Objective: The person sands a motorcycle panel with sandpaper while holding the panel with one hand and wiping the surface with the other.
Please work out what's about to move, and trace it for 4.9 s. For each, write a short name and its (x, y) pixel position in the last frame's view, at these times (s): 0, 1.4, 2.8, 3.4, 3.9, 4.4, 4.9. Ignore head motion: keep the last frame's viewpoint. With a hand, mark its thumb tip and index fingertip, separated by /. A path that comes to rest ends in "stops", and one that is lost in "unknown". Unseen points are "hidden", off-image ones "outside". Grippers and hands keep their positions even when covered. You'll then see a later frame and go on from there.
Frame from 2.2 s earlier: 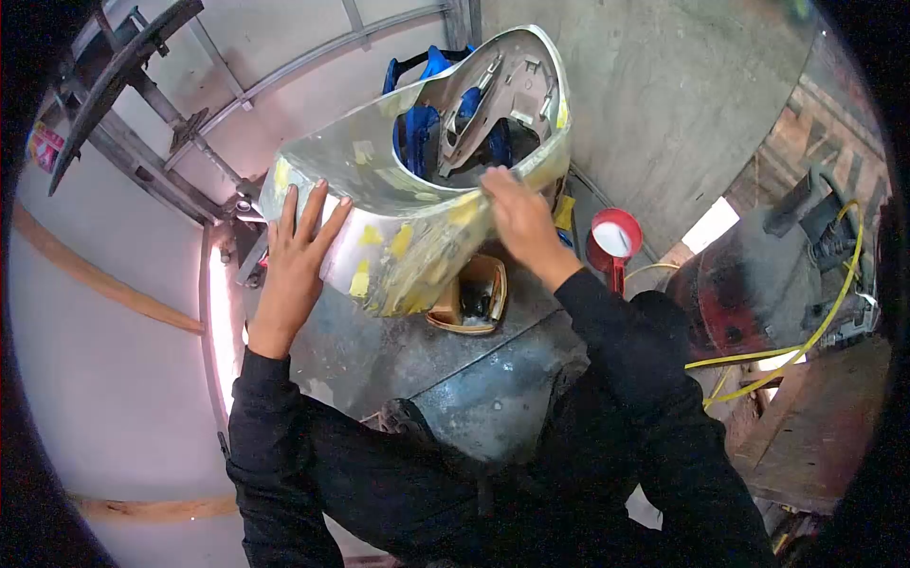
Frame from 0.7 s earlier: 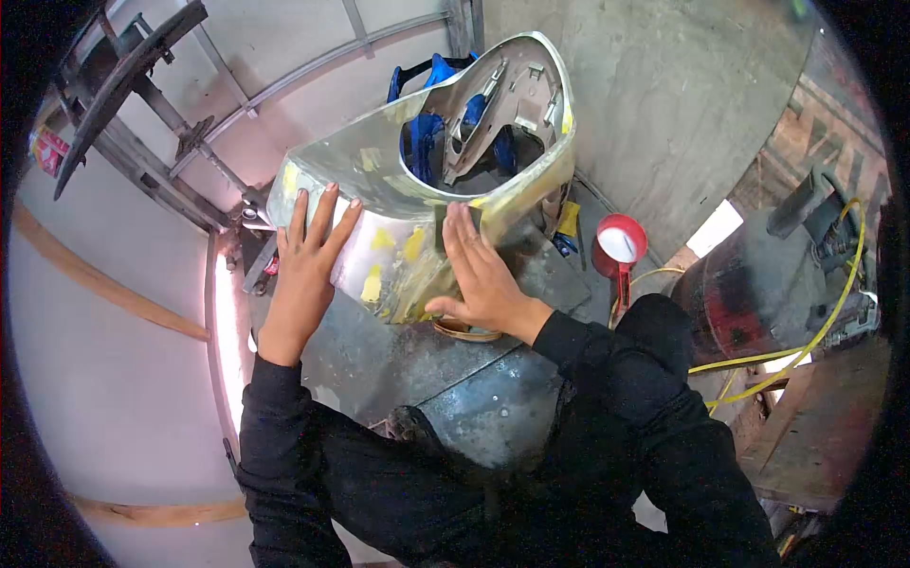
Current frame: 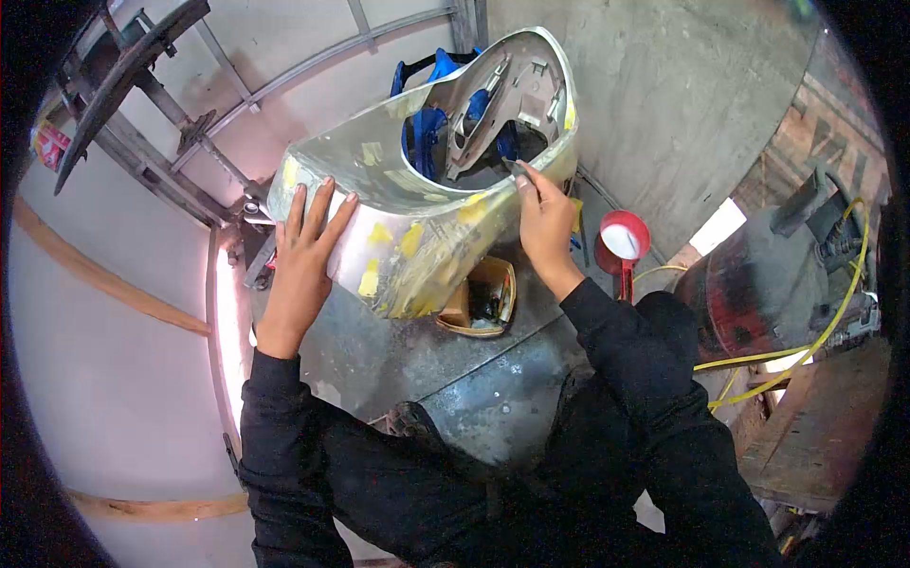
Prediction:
grey motorcycle panel with yellow putty patches: (428, 217) (428, 216) (428, 208) (411, 209) stops
dark piece of sandpaper: (519, 170) (505, 176) hidden hidden (483, 284) (428, 182) (438, 180)
left hand: (319, 257)/(356, 198) (315, 257)/(355, 195) (320, 247)/(341, 192) (321, 240)/(339, 189) stops
right hand: (521, 179)/(519, 166) (510, 185)/(504, 167) (528, 218)/(520, 215) (471, 283)/(476, 286) (491, 290)/(491, 280) (448, 177)/(429, 168) (456, 177)/(439, 172)

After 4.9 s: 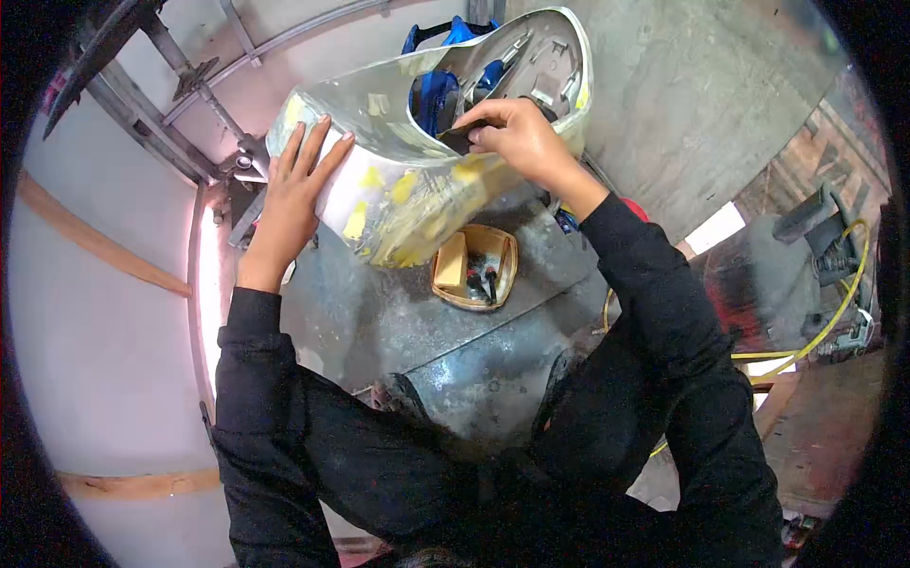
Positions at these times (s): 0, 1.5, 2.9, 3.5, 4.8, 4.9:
dark piece of sandpaper: (458, 138) (466, 224) (511, 137) (509, 150) stops
right hand: (477, 136)/(459, 130) (471, 232)/(464, 153) (535, 155)/(521, 123) (501, 179)/(492, 151) (506, 171)/(496, 147) (499, 174)/(488, 149)

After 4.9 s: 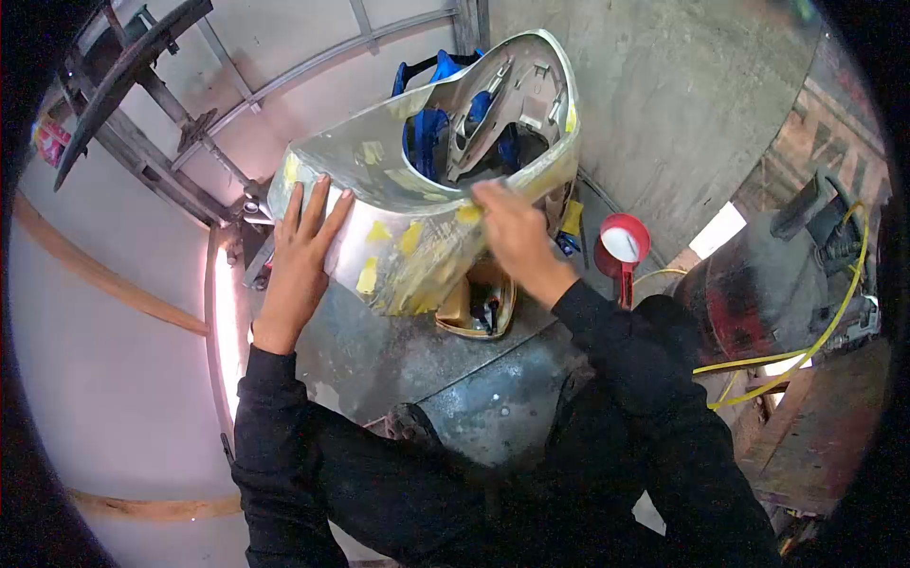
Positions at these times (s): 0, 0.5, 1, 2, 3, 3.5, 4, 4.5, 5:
dark piece of sandpaper: (488, 190) (495, 182) (491, 186) (453, 232) (475, 207) (486, 186) (486, 189) (468, 199) (455, 231)
left hand: (316, 252)/(348, 194) (315, 252)/(347, 195) (313, 253)/(349, 193) (319, 248)/(351, 190) (317, 245)/(352, 191) (318, 242)/(350, 191) (312, 240)/(346, 189) (327, 264)/(358, 204) (340, 279)/(393, 231)
right hand: (485, 216)/(474, 193) (502, 208)/(492, 183) (492, 225)/(492, 177) (412, 314)/(450, 234) (408, 274)/(462, 206) (420, 254)/(474, 191) (429, 237)/(483, 184) (449, 272)/(461, 203) (463, 285)/(450, 237)

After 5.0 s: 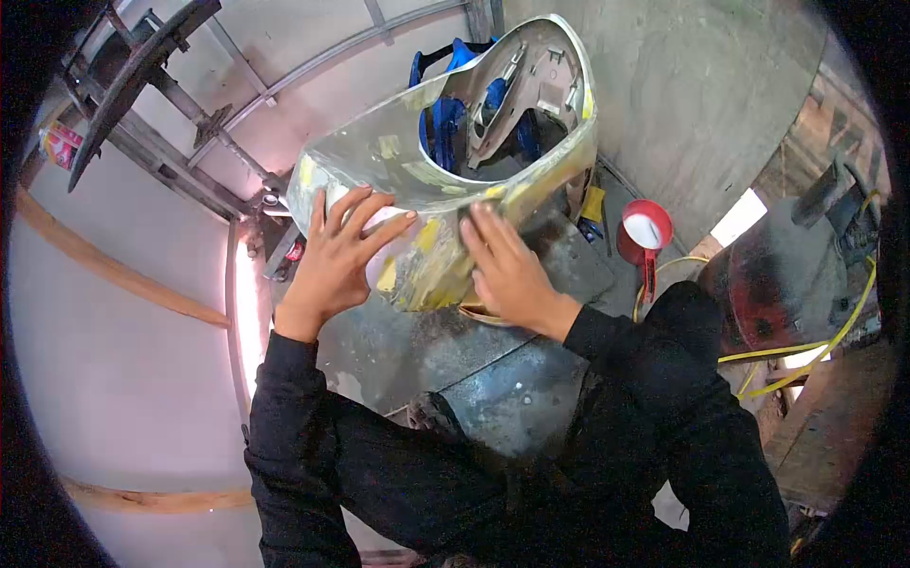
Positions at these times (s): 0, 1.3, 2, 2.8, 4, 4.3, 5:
grey motorcycle panel with yellow putty patches: (444, 210) (456, 205) (470, 187) stops
dark piece of sandpaper: (473, 216) (504, 196) (532, 163) (533, 154) (502, 189) (496, 198) (529, 157)
left hand: (358, 266)/(410, 217) (376, 266)/(424, 204) (385, 245)/(426, 194) (392, 255)/(420, 196) unknown
right hand: (482, 271)/(469, 223) (507, 231)/(496, 213) (527, 195)/(522, 172) (530, 182)/(520, 156) (508, 221)/(494, 200) (506, 229)/(494, 207) (551, 155)/(538, 144)

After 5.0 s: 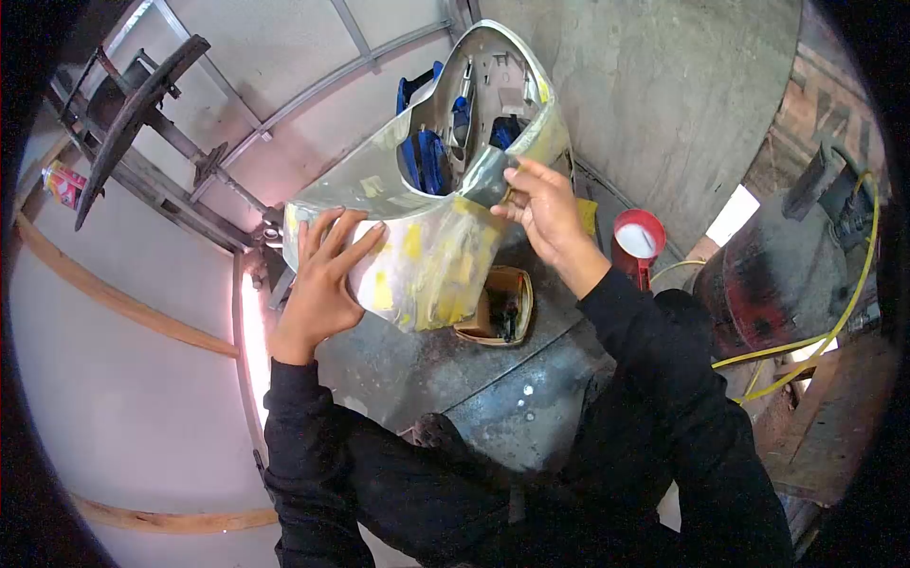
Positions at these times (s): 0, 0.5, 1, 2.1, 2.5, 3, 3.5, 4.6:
grey motorcycle panel with yellow putty patches: (431, 214) (427, 218) (427, 222) (452, 204) (457, 212) (449, 211) stops
dark piece of sandpaper: (486, 176) (468, 216) (460, 239) (480, 218) (515, 175) hidden hidden (519, 180)
left hand: (361, 282)/(382, 230) (355, 286)/(377, 234) (357, 291)/(378, 235) (387, 277)/(416, 221) (398, 294)/(418, 235) (399, 288)/(416, 232) (392, 288)/(415, 235) (391, 291)/(414, 240)
right hand: (507, 171)/(496, 161) (492, 239)/(455, 209) (479, 257)/(462, 232) (491, 235)/(486, 199) (504, 216)/(499, 178) (507, 215)/(503, 179) (502, 219)/(497, 184) (513, 211)/(513, 176)

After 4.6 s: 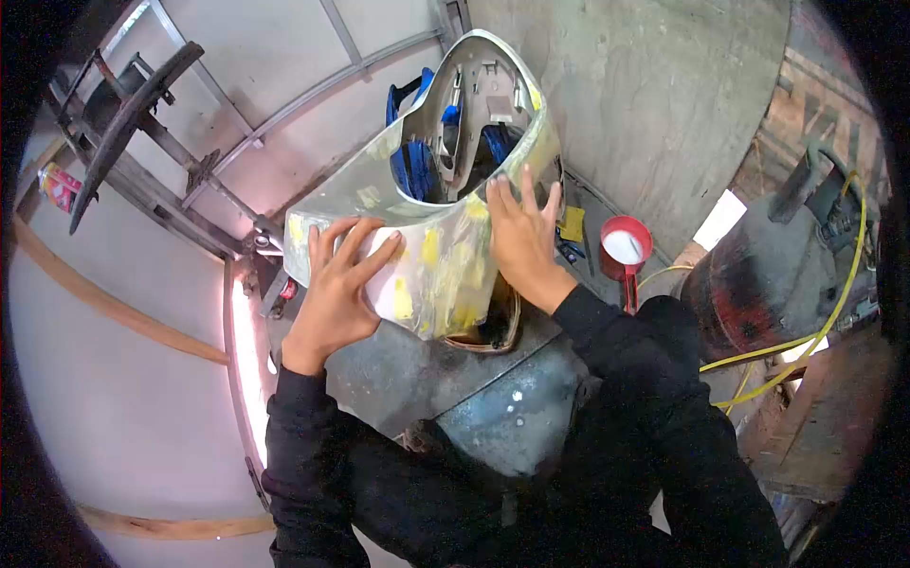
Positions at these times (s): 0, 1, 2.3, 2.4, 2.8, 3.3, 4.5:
dark piece of sandpaper: (503, 187) hidden hidden hidden (461, 234) (459, 238) (486, 193)
left hand: (377, 296)/(399, 247) (374, 297)/(395, 245) (367, 298)/(391, 246) (371, 300)/(394, 248) (369, 295)/(389, 243) (373, 292)/(391, 241) (360, 298)/(378, 243)
right hand: (497, 218)/(497, 183) (490, 235)/(488, 197) (477, 247)/(477, 211) (486, 227)/(488, 191) (477, 252)/(471, 212) (475, 259)/(467, 221) (494, 223)/(483, 195)

